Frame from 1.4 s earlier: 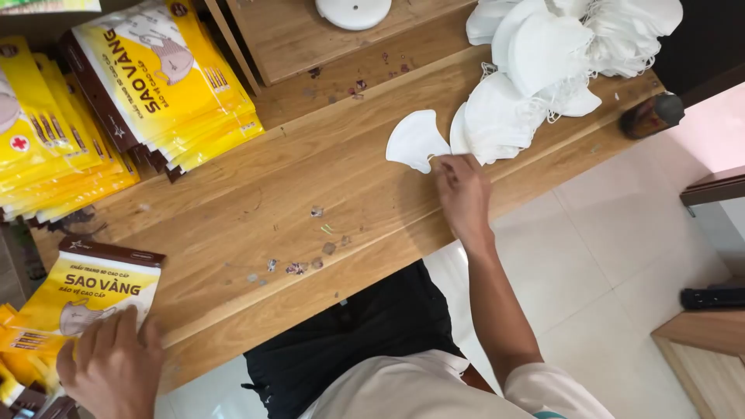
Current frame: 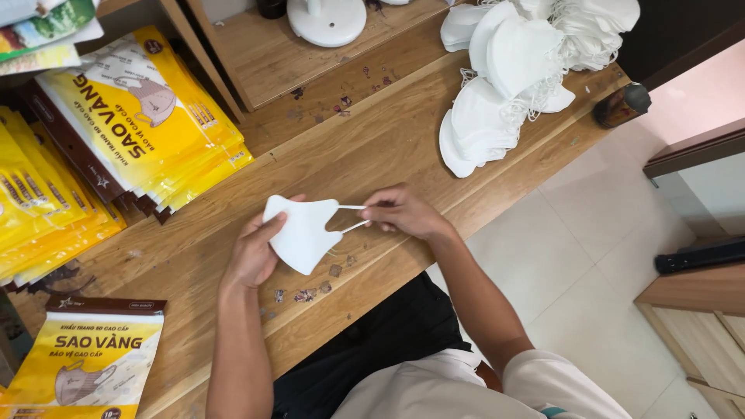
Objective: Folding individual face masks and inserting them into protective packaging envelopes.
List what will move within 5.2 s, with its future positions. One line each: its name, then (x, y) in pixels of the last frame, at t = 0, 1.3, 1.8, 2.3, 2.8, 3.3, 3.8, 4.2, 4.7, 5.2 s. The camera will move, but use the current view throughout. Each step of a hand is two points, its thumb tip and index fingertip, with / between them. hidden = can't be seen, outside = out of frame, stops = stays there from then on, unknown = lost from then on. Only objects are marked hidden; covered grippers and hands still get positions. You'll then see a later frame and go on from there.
white face mask stack: (300, 232) (297, 220) (279, 219) (293, 211) (293, 214) (288, 207) (285, 213) (279, 206) (281, 212) (287, 218)
white face mask: hidden (341, 204) (299, 211) hidden hidden hidden hidden hidden hidden hidden
left hand: (286, 214)/(299, 199) (277, 196)/(281, 182) (263, 189)/(276, 175) (265, 185)/(285, 175) (279, 192)/(284, 173) (280, 198)/(276, 167) (278, 199)/(292, 178) (269, 203)/(274, 170) (278, 206)/(278, 174) (267, 196)/(287, 177)
right hand: (364, 216)/(362, 214) (333, 170)/(336, 166) (287, 183)/(289, 182) (286, 183)/(295, 177) (280, 187)/(292, 179) (284, 176)/(279, 181) (282, 186)/(280, 184) (439, 139)/(434, 128) (468, 156)/(462, 140) (500, 118)/(491, 111)

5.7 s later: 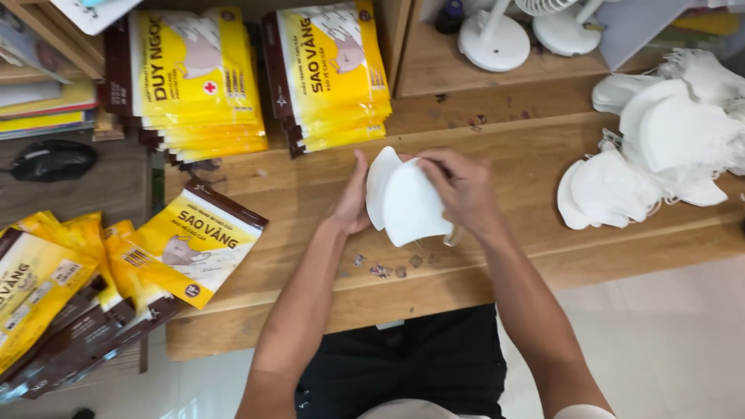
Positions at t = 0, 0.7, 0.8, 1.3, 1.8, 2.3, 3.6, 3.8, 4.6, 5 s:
white face mask stack: (382, 184) (393, 198) (393, 199) (387, 184) (377, 177) (371, 178) (387, 180) (385, 179) (390, 199) (383, 177)
white face mask: hidden hidden hidden hidden hidden hidden (602, 175) (467, 220) hidden hidden
left hand: (359, 147)/(412, 154) (404, 192)/(408, 171) (404, 195)/(408, 171) (398, 186)/(400, 154) (379, 174)/(382, 147) (383, 162)/(389, 147) (367, 145)/(401, 151) (353, 139)/(410, 147) (412, 195)/(413, 161) (381, 163)/(391, 145)
right hand: (419, 164)/(417, 155) (395, 156)/(401, 159) (395, 156)/(402, 160) (399, 181)/(402, 154) (433, 148)/(424, 137) (421, 165)/(417, 146) (663, 158)/(660, 152) (494, 180)/(489, 161) (391, 161)/(401, 164) (406, 182)/(404, 165)

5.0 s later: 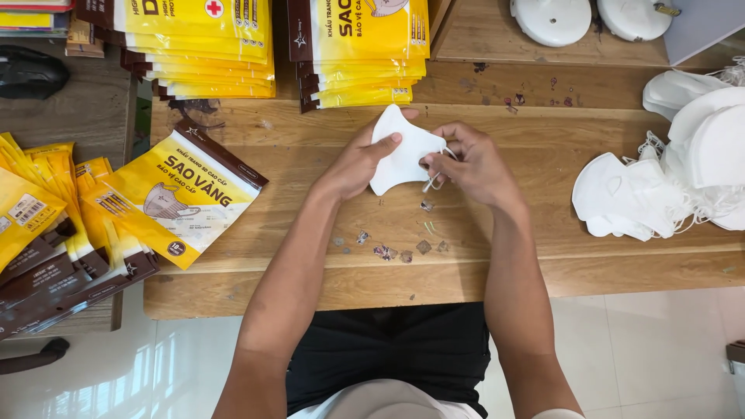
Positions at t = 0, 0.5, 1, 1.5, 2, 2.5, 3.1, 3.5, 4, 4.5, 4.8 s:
white face mask stack: (403, 151) (394, 144) (408, 145) (426, 158) (425, 160) (390, 151) (402, 163) (409, 169) (399, 172) (402, 178) (403, 180)
white face mask: hidden hidden hidden hidden hidden (628, 186) (628, 186) (607, 181) (449, 216) (413, 181) hidden
left hand: (403, 135)/(417, 115) (397, 137)/(402, 102) (402, 161)/(427, 125) (419, 179)/(452, 147) (419, 178)/(448, 150) (396, 145)/(406, 112) (402, 143)/(417, 129) (415, 163)/(430, 137) (387, 123)/(435, 140) (408, 127)/(425, 141) (408, 152)/(416, 144)
right hand: (427, 161)/(427, 141) (444, 152)/(445, 131) (429, 142)/(426, 111) (435, 132)/(431, 108) (435, 135)/(433, 109) (458, 135)/(449, 113) (553, 212)/(574, 176) (586, 214)/(586, 193) (456, 159)/(460, 155) (414, 139)/(423, 145) (416, 139)/(424, 145)

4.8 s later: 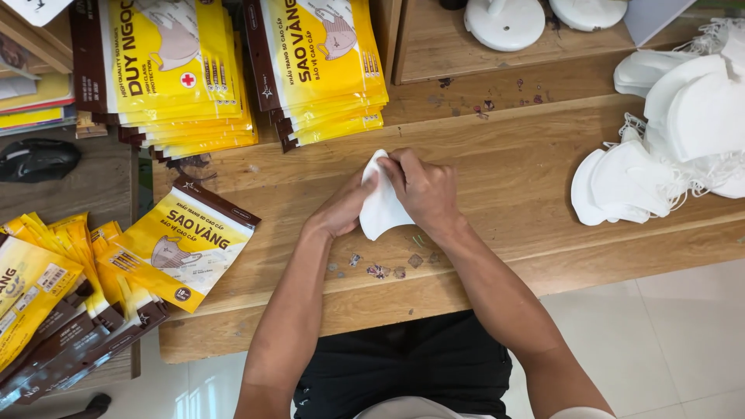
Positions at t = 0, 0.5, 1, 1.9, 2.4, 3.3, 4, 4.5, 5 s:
white face mask stack: (383, 198) (365, 178) (383, 168) (378, 174) (383, 192) (381, 188) (385, 166) (382, 166) (378, 193)
white face mask: hidden hidden hidden hidden hidden (622, 173) (632, 166) (550, 181) (423, 219)
left hand: (383, 170)/(393, 162) (366, 163)/(367, 145) (379, 192)/(395, 152) (391, 167)/(385, 144) (384, 161)/(400, 154) (360, 144)/(394, 158) (401, 184)/(392, 152) (408, 183)/(396, 151) (388, 176)/(398, 153)
right hand: (387, 158)/(395, 163) (402, 179)/(400, 171) (401, 157)/(404, 142) (438, 137)/(437, 122) (599, 210)/(627, 182) (599, 205)/(619, 185) (619, 198)/(616, 198) (613, 178)/(608, 180) (420, 172)/(421, 149)

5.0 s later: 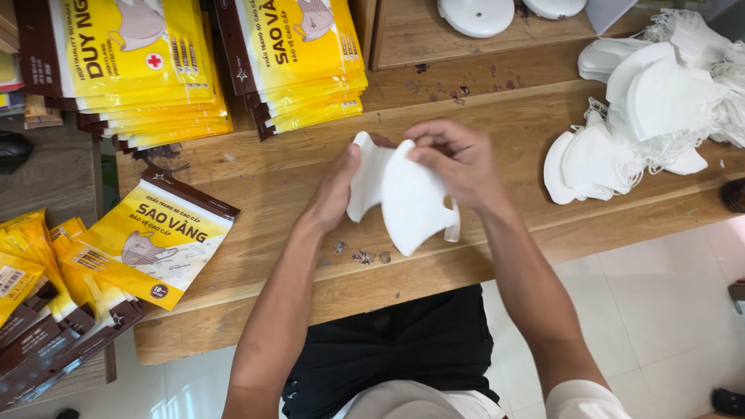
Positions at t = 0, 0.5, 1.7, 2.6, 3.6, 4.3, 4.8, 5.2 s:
white face mask: (413, 200) (377, 187) hidden hidden hidden hidden hidden hidden
white face mask: hidden hidden hidden hidden (531, 182) (377, 193) hidden hidden
left hand: (377, 159)/(384, 136) (347, 138)/(386, 147) (363, 154)/(366, 129) (367, 151)/(372, 129) (373, 159)/(378, 139) (351, 155)/(394, 137) (386, 188)/(393, 170) (378, 174)/(388, 156)
right hand: (408, 154)/(408, 132) (376, 145)/(376, 140) (415, 169)/(407, 149) (568, 179)/(587, 154) (577, 135)/(578, 123) (373, 159)/(380, 150) (372, 157)/(382, 152) (376, 174)/(383, 153)

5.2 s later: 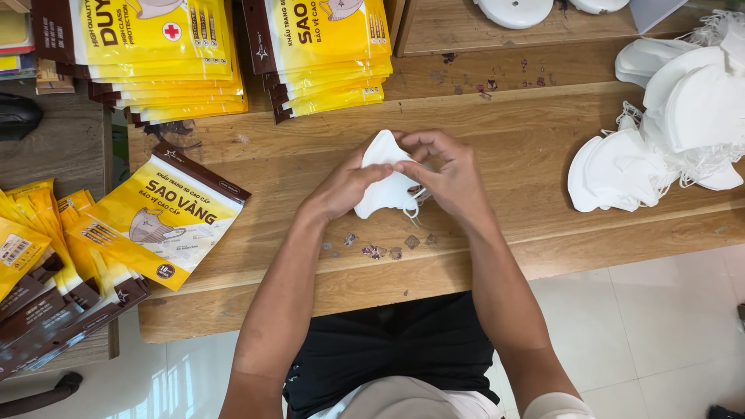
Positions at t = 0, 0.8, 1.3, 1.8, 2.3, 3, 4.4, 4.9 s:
white face mask stack: (385, 177) (380, 157) (379, 157) (374, 151) (402, 158) (411, 169) (384, 166) (387, 168)
white face mask: hidden hidden hidden hidden hidden hidden (704, 169) (473, 188)
left hand: (396, 166)/(407, 148) (382, 152)/(392, 119) (384, 151)/(394, 123) (376, 169)/(393, 106) (391, 181)/(426, 137) (401, 184)/(436, 154) (385, 162)/(394, 138) (374, 125)/(405, 123)
right hand: (394, 166)/(403, 144) (416, 163)/(434, 100) (417, 162)/(420, 154) (427, 130)/(428, 116) (425, 127)/(423, 113) (429, 133)/(427, 116) (720, 165)/(726, 160) (482, 146)/(489, 124)

